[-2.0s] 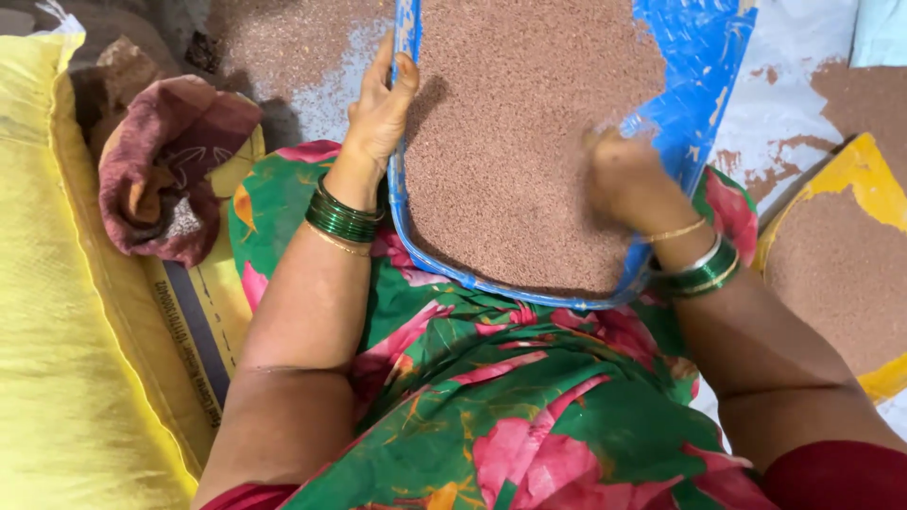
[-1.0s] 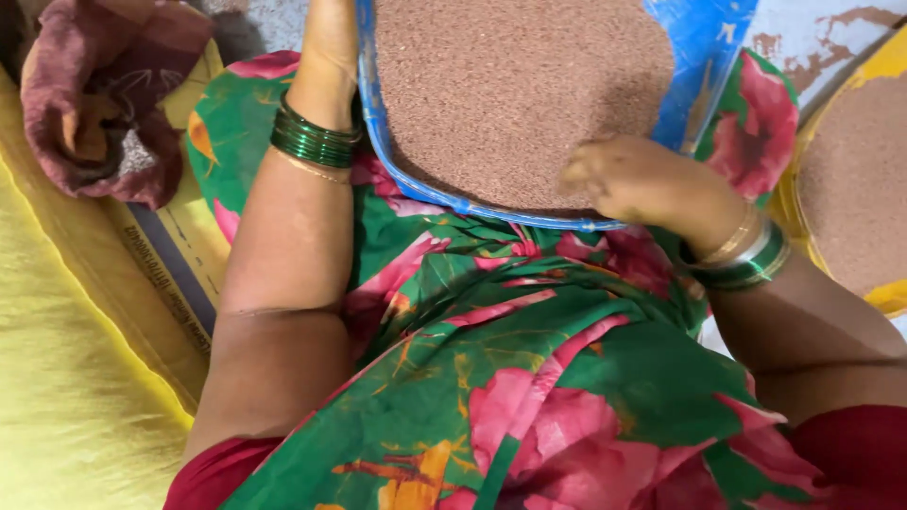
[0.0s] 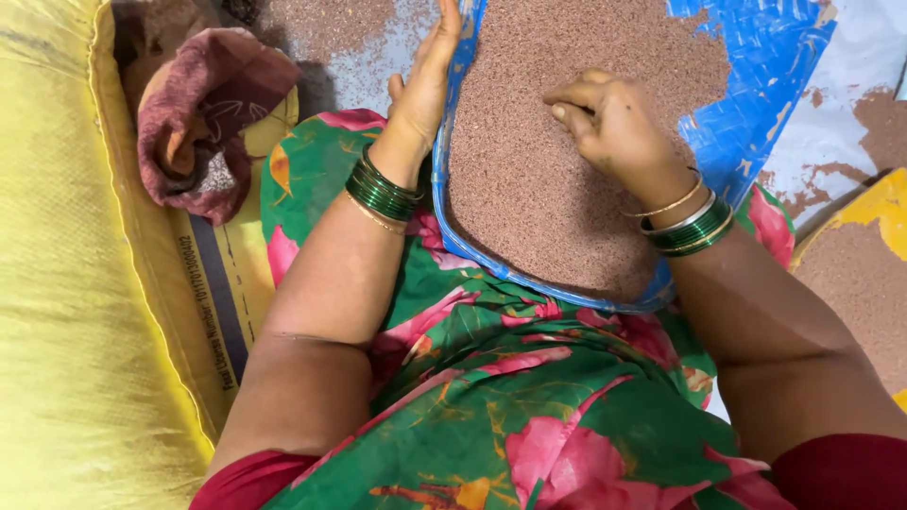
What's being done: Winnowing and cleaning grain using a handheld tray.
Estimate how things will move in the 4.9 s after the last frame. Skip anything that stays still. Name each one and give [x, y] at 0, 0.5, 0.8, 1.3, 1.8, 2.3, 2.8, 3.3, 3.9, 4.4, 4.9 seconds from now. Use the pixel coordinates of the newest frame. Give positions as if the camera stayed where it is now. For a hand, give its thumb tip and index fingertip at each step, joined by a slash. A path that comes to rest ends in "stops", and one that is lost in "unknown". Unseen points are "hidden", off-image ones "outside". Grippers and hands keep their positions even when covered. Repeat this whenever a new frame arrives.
blue winnowing tray: [609, 120] [604, 118] [602, 119] [611, 116] [615, 123] [605, 118] [582, 107] [580, 93] [589, 61] [609, 63] outside
left hand: [446, 16]/outside [450, 9]/outside outside [457, 7]/outside [428, 12]/outside [446, 5]/[464, 5] [440, 110]/[433, 69] [424, 55]/[397, 58] [418, 32]/[379, 60] [426, 34]/[436, 47] [431, 13]/[440, 7]
right hand: [556, 111]/[549, 98] [616, 75]/[596, 95] [611, 73]/[593, 92] [504, 107]/[505, 89] [545, 79]/[538, 82] [630, 28]/[648, 5] [745, 131]/[719, 145] [736, 118]/[713, 147] [730, 99]/[712, 140] [742, 101]/[719, 142] [777, 85]/[744, 133]

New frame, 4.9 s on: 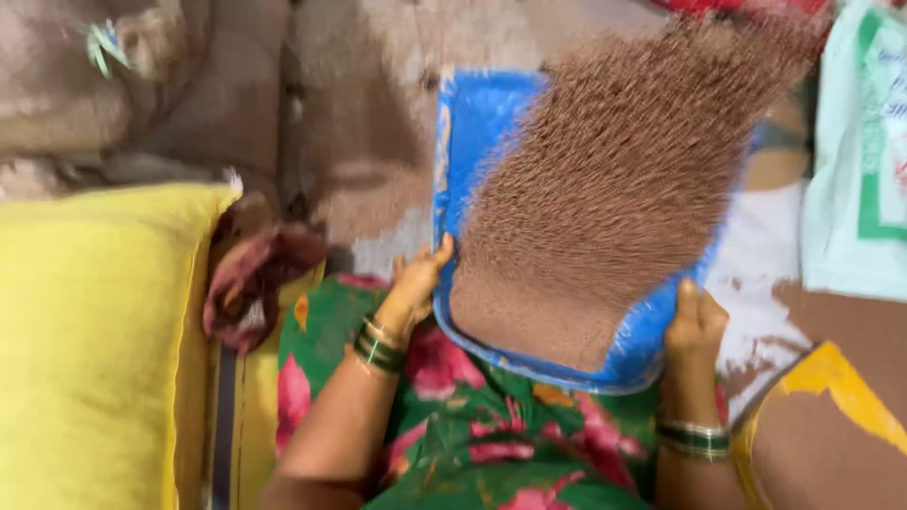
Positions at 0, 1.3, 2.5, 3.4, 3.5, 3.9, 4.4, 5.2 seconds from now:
blue winnowing tray: [584, 234] [562, 276] [574, 248] [552, 250] [551, 254] [559, 246] [572, 232] [569, 241]
left hand: [448, 237]/[454, 232] [442, 248]/[467, 260] [457, 237]/[462, 237] [438, 245]/[444, 244] [440, 245]/[444, 249] [441, 246]/[444, 243] stops
right hand: [694, 290]/[682, 322] [676, 304]/[668, 332] [685, 299]/[675, 330] [669, 283]/[661, 314] [658, 284]/[655, 317] [679, 285]/[671, 318] [689, 287]/[672, 315] [677, 292]/[667, 326]

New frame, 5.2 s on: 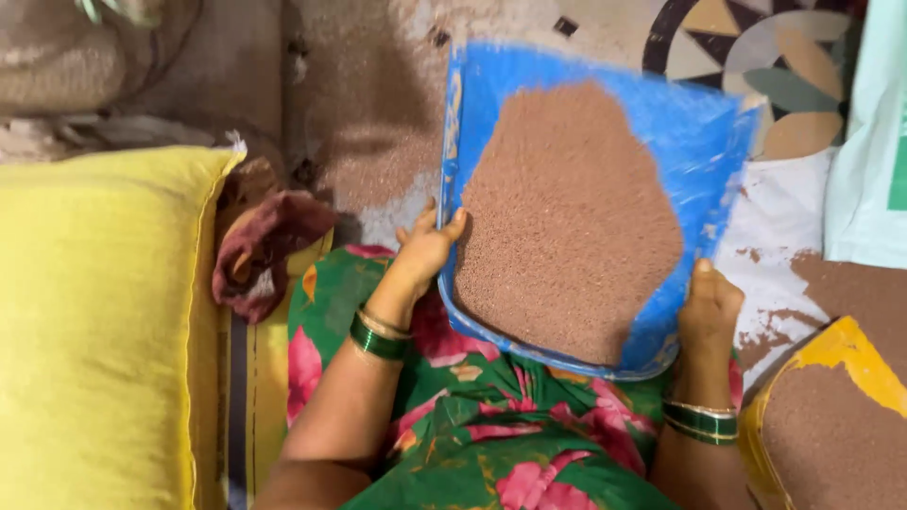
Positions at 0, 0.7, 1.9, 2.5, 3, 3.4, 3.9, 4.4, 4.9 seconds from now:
blue winnowing tray: [588, 210] [616, 161] [565, 234] [547, 256] [610, 230] outside outside outside [639, 305]
left hand: [462, 214]/[463, 213] [461, 202]/[468, 198] [448, 224]/[442, 225] [434, 237]/[415, 224] [483, 157]/[526, 148] [554, 184]/[568, 183] unknown
right hand: [698, 263]/[686, 298] [739, 254]/[704, 274] [688, 272]/[680, 306] [661, 294]/[653, 325] [654, 390]/[679, 376] outside outside outside outside/[737, 489]

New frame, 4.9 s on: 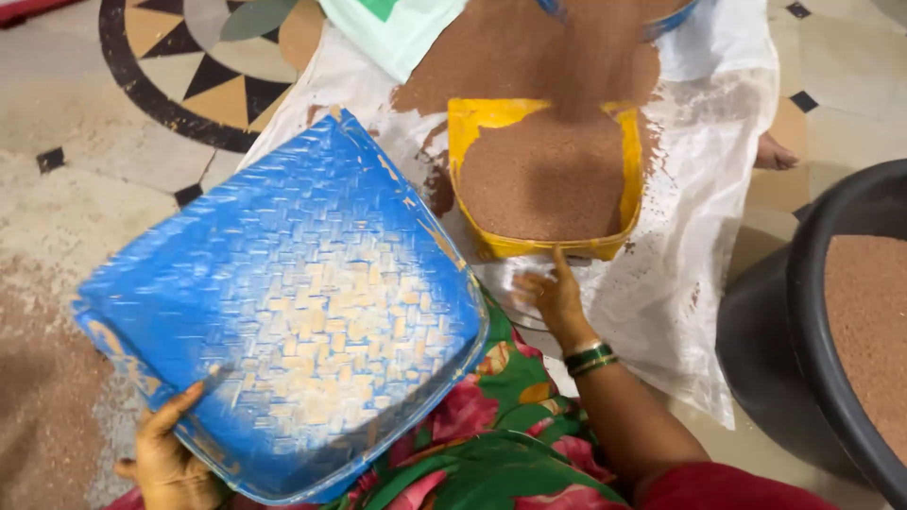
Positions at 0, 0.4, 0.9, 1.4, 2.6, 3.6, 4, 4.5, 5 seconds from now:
blue winnowing tray: [298, 312] [266, 324] [150, 276] [101, 355] stops
yellow winnowing tray: [546, 177] [529, 176] [513, 167] [521, 138] [146, 144] [30, 238] [51, 233] [73, 228] [133, 232]
left hand: [192, 391]/[189, 362] [153, 414]/[170, 388] [75, 372]/[41, 356] [325, 197]/[324, 209] [174, 184]/[207, 167] [14, 310]/[25, 283] [19, 308]/[30, 277] outside/[16, 261] unknown
right hand: [555, 250]/[541, 263] [572, 221]/[541, 228] [573, 228]/[550, 232] [561, 258]/[557, 263] [425, 205]/[413, 208] [272, 218]/[259, 192] [275, 215]/[262, 186] [274, 216]/[254, 188] [276, 211]/[277, 185]

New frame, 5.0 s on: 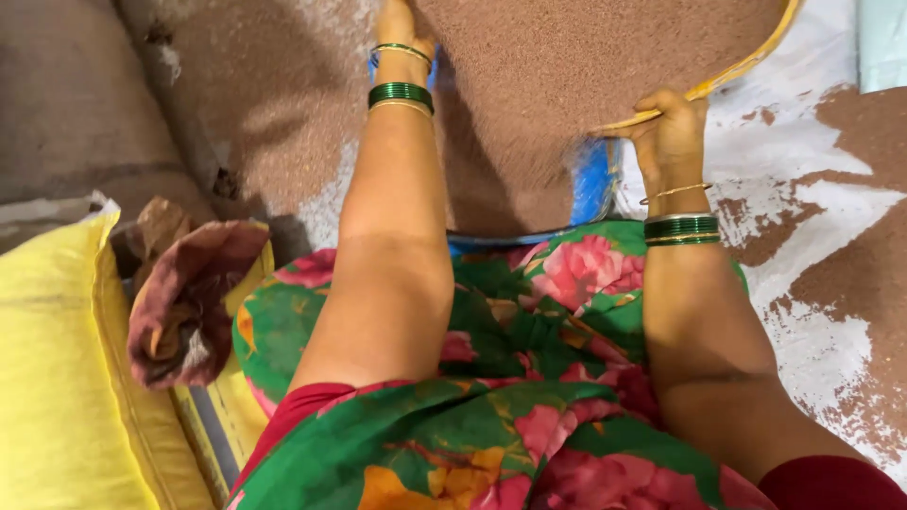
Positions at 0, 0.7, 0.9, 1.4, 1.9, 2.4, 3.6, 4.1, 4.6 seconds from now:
blue winnowing tray: [503, 156] [503, 156] [503, 156] [503, 156] [481, 128] [428, 148] outside outside outside
yellow winnowing tray: [595, 42] [709, 58] [838, 76] [858, 247] [854, 322] [782, 230] stops
right hand: [645, 103]/[669, 76] [652, 116]/[641, 112] [747, 131]/[738, 125] [892, 330]/[865, 298] [797, 217]/[786, 224] [607, 66]/[588, 86] [648, 27]/[629, 72] [651, 9]/[630, 60] outside/[640, 37]

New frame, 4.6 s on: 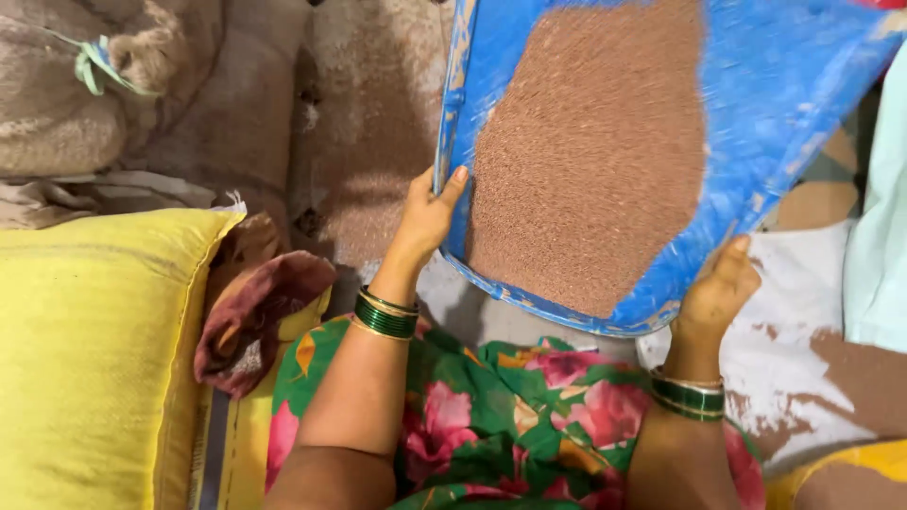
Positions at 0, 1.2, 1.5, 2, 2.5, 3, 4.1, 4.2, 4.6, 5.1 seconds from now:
blue winnowing tray: [631, 142] [617, 163] [578, 222] [557, 237] [569, 241] [568, 241] [566, 247] [563, 251] [573, 246] [587, 222]
left hand: [463, 174]/[470, 171] [480, 198]/[484, 186] [472, 216]/[481, 229] [457, 230]/[460, 237] [461, 231]/[465, 234] [479, 233]/[484, 234] [465, 243]/[466, 234] [465, 248]/[465, 241] [469, 243]/[467, 229] [471, 235]/[472, 224]
right hand: [726, 239]/[694, 260] [710, 251]/[685, 268] [683, 262]/[670, 292] [665, 263]/[654, 294] [671, 265]/[657, 296] [679, 271]/[664, 296] [668, 266]/[656, 294] [664, 268]/[651, 298] [675, 266]/[659, 295] [705, 260]/[681, 290]

